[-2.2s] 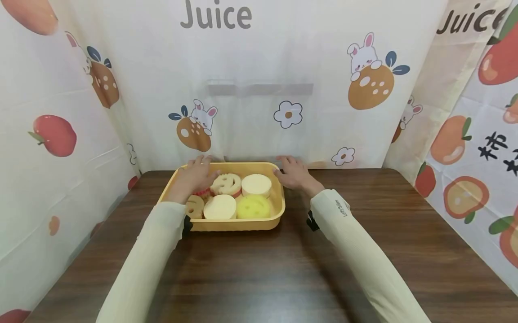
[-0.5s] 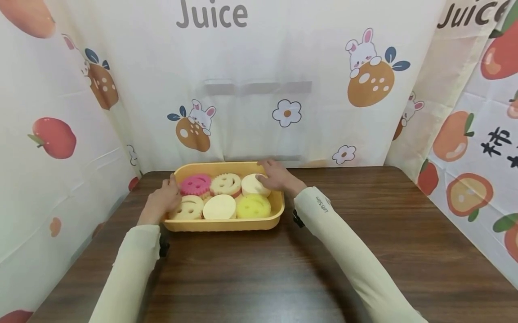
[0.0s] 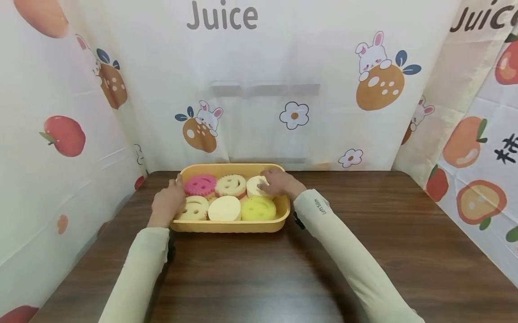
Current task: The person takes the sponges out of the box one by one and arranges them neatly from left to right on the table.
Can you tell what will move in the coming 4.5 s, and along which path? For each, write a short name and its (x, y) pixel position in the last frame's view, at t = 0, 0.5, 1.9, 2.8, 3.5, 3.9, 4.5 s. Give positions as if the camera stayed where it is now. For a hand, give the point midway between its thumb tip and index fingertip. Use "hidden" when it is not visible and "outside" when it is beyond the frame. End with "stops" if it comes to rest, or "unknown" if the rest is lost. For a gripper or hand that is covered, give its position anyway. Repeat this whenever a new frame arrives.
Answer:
plain cream round sponge: (259, 187) (258, 186) (258, 184) (260, 182) (261, 179) (262, 173) (269, 170)
right hand: (260, 180) (259, 184) (257, 181) (261, 168) (264, 165) (270, 160) (278, 157)

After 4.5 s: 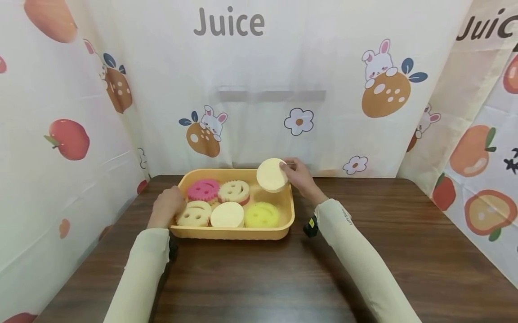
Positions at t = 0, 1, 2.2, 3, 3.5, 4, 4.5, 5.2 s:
plain cream round sponge: (273, 175) (300, 175) (306, 189) (308, 192) stops
right hand: (282, 162) (312, 163) (315, 178) (314, 182) (315, 185) (315, 185) (310, 176) (296, 170)

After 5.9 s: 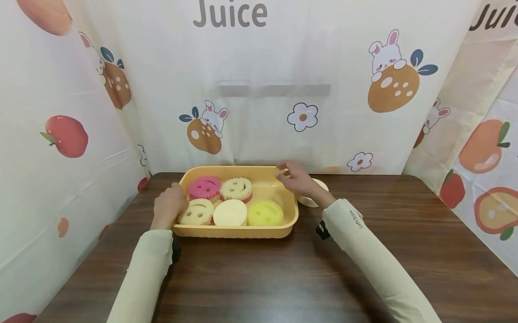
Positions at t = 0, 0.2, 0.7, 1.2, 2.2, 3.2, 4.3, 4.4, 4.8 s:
right hand: (277, 171) (272, 175) (266, 181) (263, 185) (257, 197) (257, 204) stops

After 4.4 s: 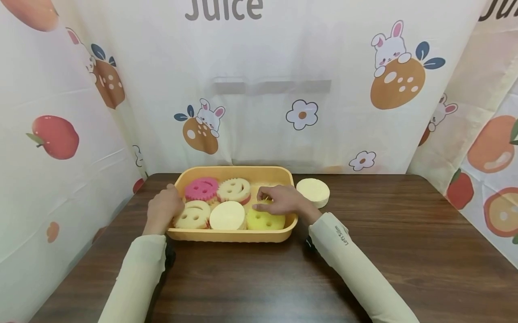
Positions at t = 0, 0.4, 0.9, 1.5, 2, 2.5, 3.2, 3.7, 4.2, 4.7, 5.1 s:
yellow smiley sponge: (265, 217) (265, 217) (265, 218) (264, 216) (263, 216) (263, 216) (263, 206) (268, 201) (284, 193) (299, 189) (309, 188)
right hand: (257, 206) (256, 207) (257, 208) (257, 204) (256, 204) (256, 204) (259, 188) (265, 184) (282, 176) (297, 173) (310, 171)

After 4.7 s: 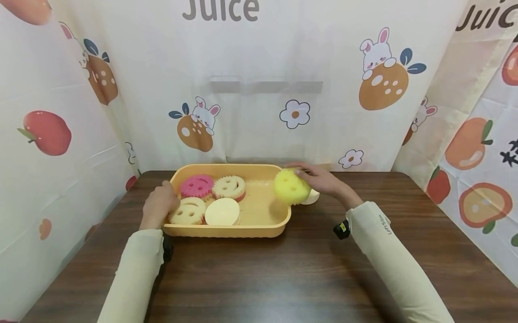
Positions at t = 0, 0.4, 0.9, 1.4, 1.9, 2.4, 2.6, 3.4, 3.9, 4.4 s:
yellow smiley sponge: (292, 186) (302, 184) (315, 180) (326, 175) (336, 175) (340, 178) (341, 179) (338, 184) stops
right hand: (291, 170) (302, 168) (319, 164) (335, 160) (347, 161) (353, 164) (354, 166) (349, 171) (348, 173) (347, 177)

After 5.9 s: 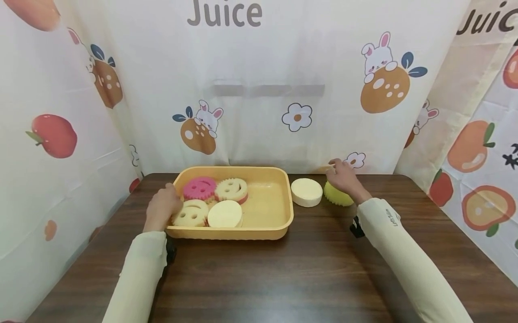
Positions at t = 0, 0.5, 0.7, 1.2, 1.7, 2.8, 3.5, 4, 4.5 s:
right hand: (331, 166) (320, 166) (318, 166) (315, 161) unknown

